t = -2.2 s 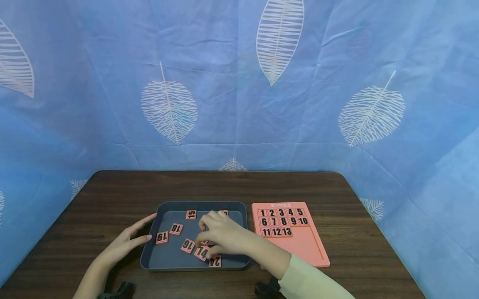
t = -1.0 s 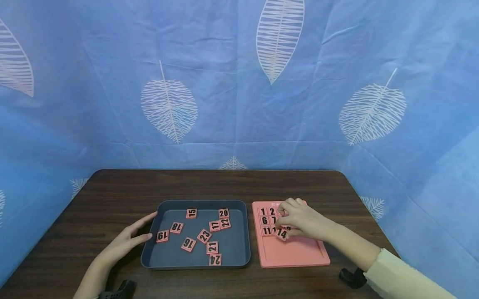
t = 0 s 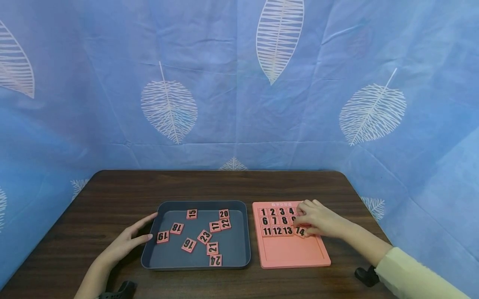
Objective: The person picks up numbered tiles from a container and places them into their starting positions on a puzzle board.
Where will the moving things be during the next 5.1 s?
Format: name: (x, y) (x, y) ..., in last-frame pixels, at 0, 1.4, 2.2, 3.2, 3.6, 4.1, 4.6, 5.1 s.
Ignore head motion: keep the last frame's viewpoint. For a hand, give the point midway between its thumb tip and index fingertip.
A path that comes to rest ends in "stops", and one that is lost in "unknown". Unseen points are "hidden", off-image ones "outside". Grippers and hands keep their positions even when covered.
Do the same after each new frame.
right hand: (304, 233) (302, 222) (268, 228) (222, 240) (214, 240) (203, 223) (197, 215) (198, 213)

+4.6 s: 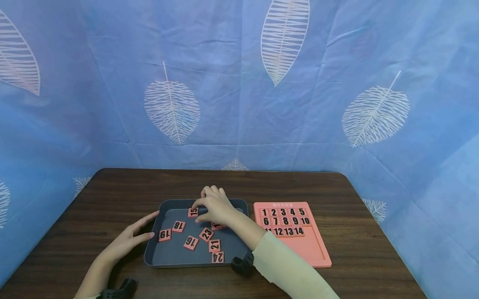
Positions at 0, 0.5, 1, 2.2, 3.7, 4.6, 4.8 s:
pink number 15 tile: (193, 213) (194, 212) (193, 213) (215, 202) (311, 231) stops
right hand: (199, 216) (200, 214) (200, 216) (223, 205) (318, 237) stops

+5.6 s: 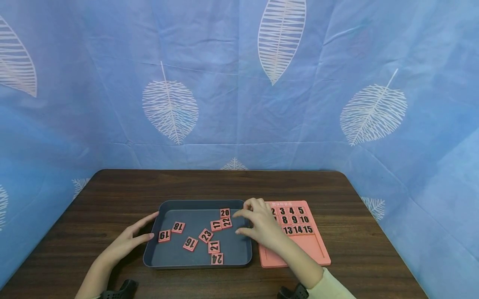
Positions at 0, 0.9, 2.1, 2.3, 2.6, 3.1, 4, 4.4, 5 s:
pink number 16 tile: (190, 243) (190, 243) (191, 244) (191, 242) (194, 246) (193, 246) (203, 237) (238, 228) (270, 237)
right hand: (240, 226) (181, 236) (183, 241) (190, 243) (197, 244) (195, 249) (210, 239) (243, 233) (274, 244)

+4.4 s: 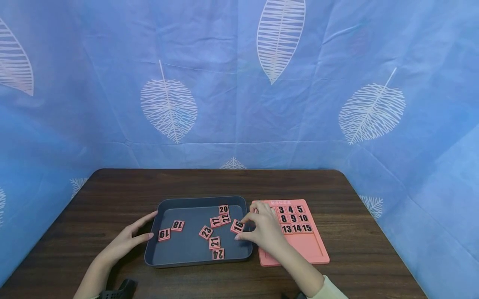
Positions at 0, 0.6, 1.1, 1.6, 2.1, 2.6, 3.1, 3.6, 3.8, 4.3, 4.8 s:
pink number 16 tile: (237, 227) (269, 236) (274, 241) (268, 240) stops
pink number 17 tile: (216, 222) (216, 222) (216, 222) (216, 222) (216, 222) (216, 222) (216, 222) (216, 221) (215, 220) (226, 215) (250, 223)
right hand: (243, 232) (274, 243) (279, 248) (277, 247) (262, 230) (230, 219) (221, 223) (221, 223) (222, 221) (233, 220) (257, 229)

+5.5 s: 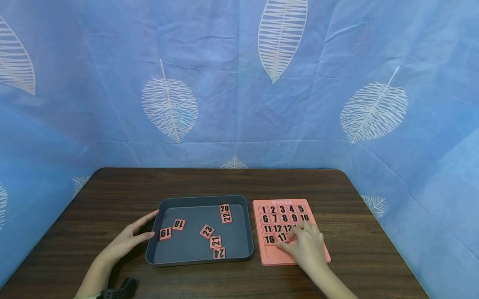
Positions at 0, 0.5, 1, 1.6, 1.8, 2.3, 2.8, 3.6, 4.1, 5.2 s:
pink number 18 tile: (179, 224) (179, 224) (179, 224) (179, 224) (179, 224) (179, 224) (179, 224) (179, 224) (181, 224) (219, 216)
right hand: (288, 244) (288, 247) (288, 245) (257, 227) (236, 224) (198, 221) (189, 219) (185, 223) (188, 223) (228, 220)

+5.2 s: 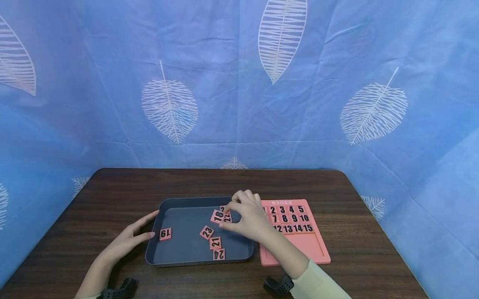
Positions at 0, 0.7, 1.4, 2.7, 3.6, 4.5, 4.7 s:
pink number 18 tile: (219, 217) (265, 223) (291, 238) hidden (290, 239) stops
right hand: (227, 221) (273, 230) (298, 244) (261, 229) (193, 231) (171, 234) (170, 235)

